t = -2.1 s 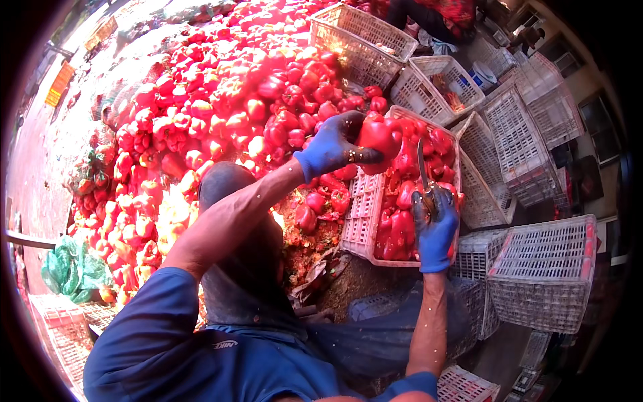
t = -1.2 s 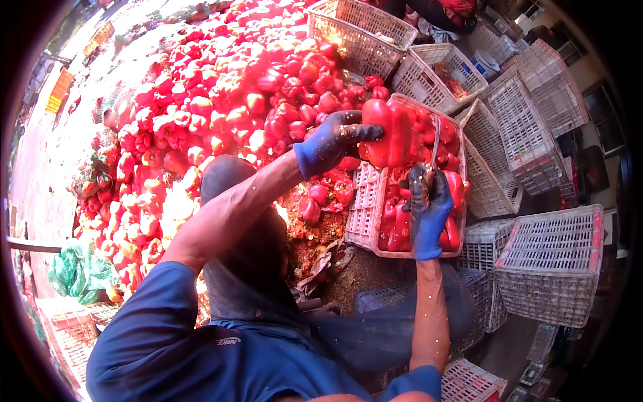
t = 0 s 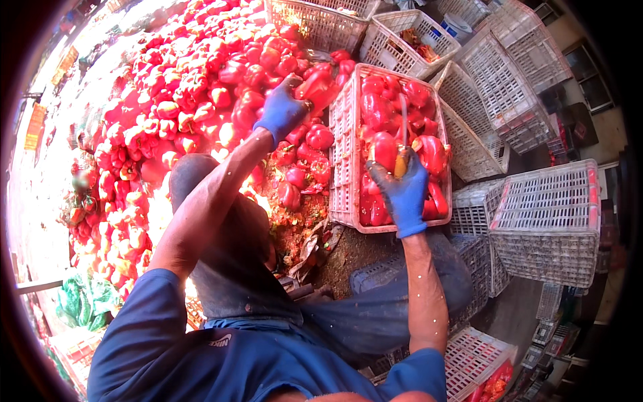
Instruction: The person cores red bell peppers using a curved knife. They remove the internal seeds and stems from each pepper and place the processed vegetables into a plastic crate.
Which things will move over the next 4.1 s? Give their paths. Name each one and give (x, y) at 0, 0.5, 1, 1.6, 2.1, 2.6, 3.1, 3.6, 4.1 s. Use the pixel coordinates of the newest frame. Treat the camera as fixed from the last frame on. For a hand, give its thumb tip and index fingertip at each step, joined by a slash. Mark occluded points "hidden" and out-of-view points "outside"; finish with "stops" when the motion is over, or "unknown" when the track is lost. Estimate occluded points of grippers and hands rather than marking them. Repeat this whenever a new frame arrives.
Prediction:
curved knife: (404, 131) (440, 105) (382, 140) (443, 102) (469, 102) (472, 101) (477, 136) (426, 96) (439, 124)
red bell pepper: (318, 90) (354, 133) (361, 145) (437, 111) hidden hidden hidden hidden hidden
red bell pepper: hidden hidden hidden hidden hidden (164, 227) (195, 206) (253, 92) (373, 158)
left hand: (310, 104)/(307, 89) (346, 141)/(346, 118) (343, 136)/(359, 96) (275, 35)/(280, 38) (133, 163)/(141, 157) (169, 281)/(169, 272) (196, 202)/(193, 199) (249, 113)/(258, 78) (380, 154)/(395, 133)
right hand: (370, 163)/(392, 153) (421, 117)/(425, 114) (371, 149)/(380, 127) (440, 116)/(446, 109) (454, 112)/(457, 103) (445, 133)/(442, 113) (450, 158)/(456, 140) (380, 128)/(380, 115) (409, 147)/(404, 156)

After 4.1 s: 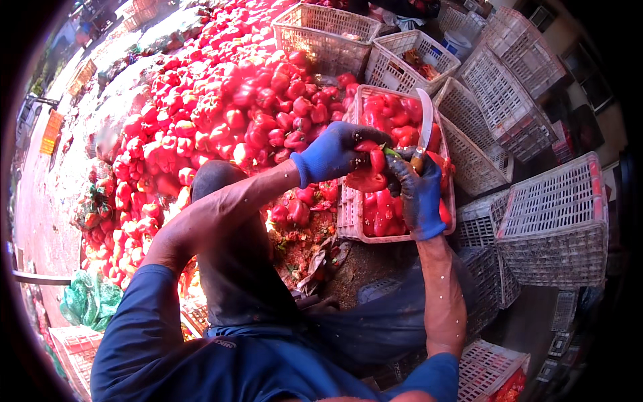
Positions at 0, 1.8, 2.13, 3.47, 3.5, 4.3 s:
curved knife: (425, 129) (474, 102) (487, 148) (374, 137) (372, 140) (407, 122)
red bell pepper: hidden hidden hidden (340, 117) (344, 121) (368, 158)
left hand: (373, 161)/(386, 142) (381, 128)/(385, 119) (162, 303)/(165, 302) (335, 142)/(352, 99) (341, 145)/(359, 102) (362, 170)/(369, 138)
right hand: (399, 152)/(395, 162) (433, 134)/(431, 117) (477, 144)/(475, 123) (368, 173)/(374, 159) (366, 175)/(373, 161) (379, 159)/(379, 140)

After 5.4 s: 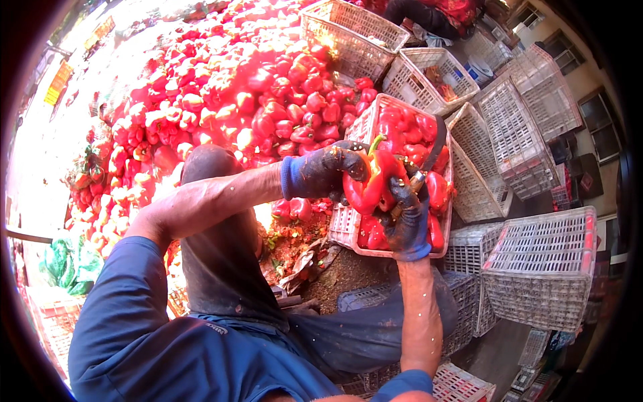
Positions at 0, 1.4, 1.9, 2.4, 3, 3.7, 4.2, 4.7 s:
curved knife: (434, 153) (388, 154) (483, 164) (423, 143) (484, 159) (463, 203) (494, 176) (488, 180)
red bell pepper: (374, 181) (365, 165) (379, 151) (387, 153) (458, 176) hidden hidden hidden
pepper core with seeds: hidden (347, 115) (361, 108) (374, 112) (328, 61) (158, 103) hidden hidden
left hand: (362, 173)/(381, 171) (361, 110)/(360, 114) (369, 102)/(371, 103) (383, 113)/(385, 113) (338, 66)/(343, 59) (163, 106)/(167, 95) (151, 320)/(160, 311) (262, 145)/(243, 136)
right hand: (396, 176)/(394, 164) (360, 180)/(381, 164) (461, 179)/(477, 178) (399, 164)/(398, 176) (462, 178)/(474, 182) (451, 215)/(451, 219) (455, 191)/(463, 176) (455, 205)/(459, 191)

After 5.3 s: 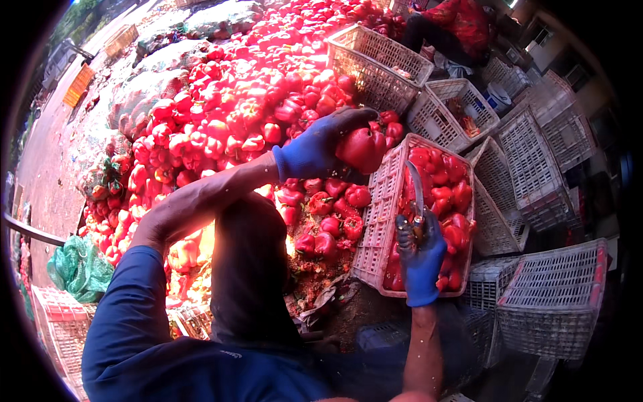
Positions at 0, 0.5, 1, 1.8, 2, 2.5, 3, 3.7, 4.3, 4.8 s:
curved knife: (417, 196) (410, 212) (448, 204) (467, 209) (464, 209) (461, 199) (468, 207) (481, 213) (538, 235) (504, 246)
red bell pepper: (362, 149) (390, 130) (415, 209) (411, 200) (410, 206) (405, 206) (424, 203) (449, 211) (502, 228) hidden
pepper core with seeds: hidden hidden hidden hidden hidden hidden hidden hidden (390, 119) (392, 137)
left hand: (362, 180)/(375, 115) (398, 161)/(394, 107) (416, 225)/(428, 190) (407, 183)/(409, 176) (405, 194)/(400, 200) (406, 219)/(403, 213) (411, 231)/(413, 205) (430, 223)/(419, 209) (401, 125)/(400, 128) (403, 150)/(399, 147)
right hand: (399, 223)/(410, 215) (396, 230)/(402, 228) (420, 227)/(426, 206) (434, 225)/(435, 214) (432, 219)/(438, 209) (432, 221)/(436, 211) (428, 217)/(449, 207) (448, 220)/(473, 211) (500, 238)/(522, 235) (457, 262)/(466, 258)

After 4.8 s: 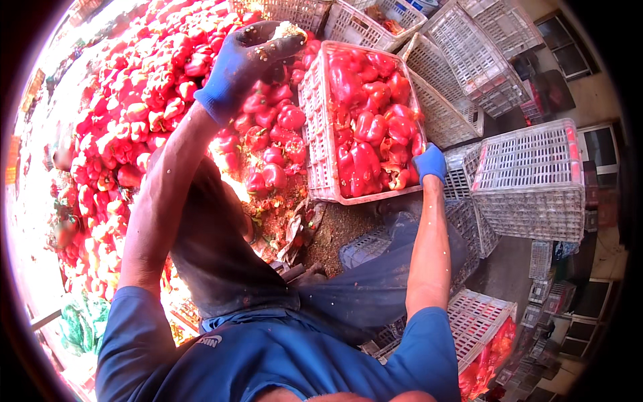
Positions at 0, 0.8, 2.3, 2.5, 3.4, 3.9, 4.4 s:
curved knife: (459, 126) (427, 147) (429, 98) (429, 98) (370, 108) (371, 115) (394, 95)
red bell pepper: hidden hidden (177, 229) (192, 238) (340, 71) (330, 64) (350, 115)
pepper core with seeds: (287, 33) (293, 45) hidden hidden hidden hidden hidden
left hand: (302, 40)/(300, 41) (308, 51)/(303, 35) (176, 227)/(167, 214) (191, 230)/(181, 225) (340, 94)/(336, 36) (316, 61)/(314, 34) (347, 117)/(354, 74)
right hand: (415, 155)/(423, 149) (420, 152)/(425, 148) (425, 117)/(423, 109) (418, 122)/(413, 112) (351, 135)/(359, 131) (352, 139)/(356, 138) (353, 132)/(359, 104)

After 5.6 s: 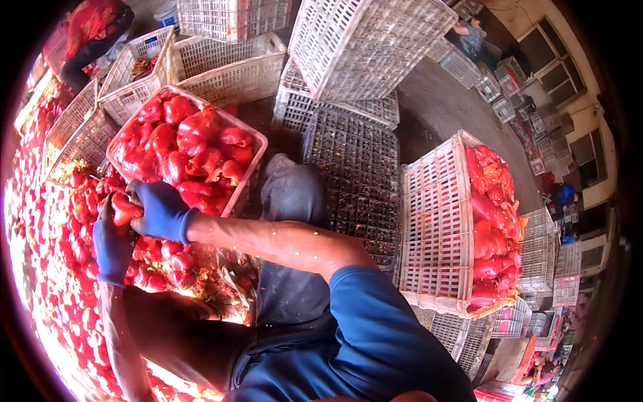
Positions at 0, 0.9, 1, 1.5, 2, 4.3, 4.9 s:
curved knife: hidden (160, 115) (181, 82) hidden hidden hidden hidden
red bell pepper: (125, 209) (152, 181) (162, 140) (178, 132) (194, 189) hidden hidden
red bell pepper: hidden hidden hidden hidden hidden (138, 300) (93, 281)
pepper core with seeds: hidden (54, 226) (54, 236) (58, 258) (64, 256) hidden hidden
left hand: (129, 225)/(115, 193) (53, 218)/(55, 212) (55, 230)/(55, 225) (60, 253)/(56, 245) (67, 253)/(57, 242) (141, 302)/(134, 304) (94, 281)/(88, 268)
right hand: (136, 221)/(139, 203) (165, 170)/(158, 142) (177, 138)/(173, 111) (184, 145)/(181, 128) (204, 210)/(197, 188) (207, 164)/(210, 151) (199, 166)/(203, 159)

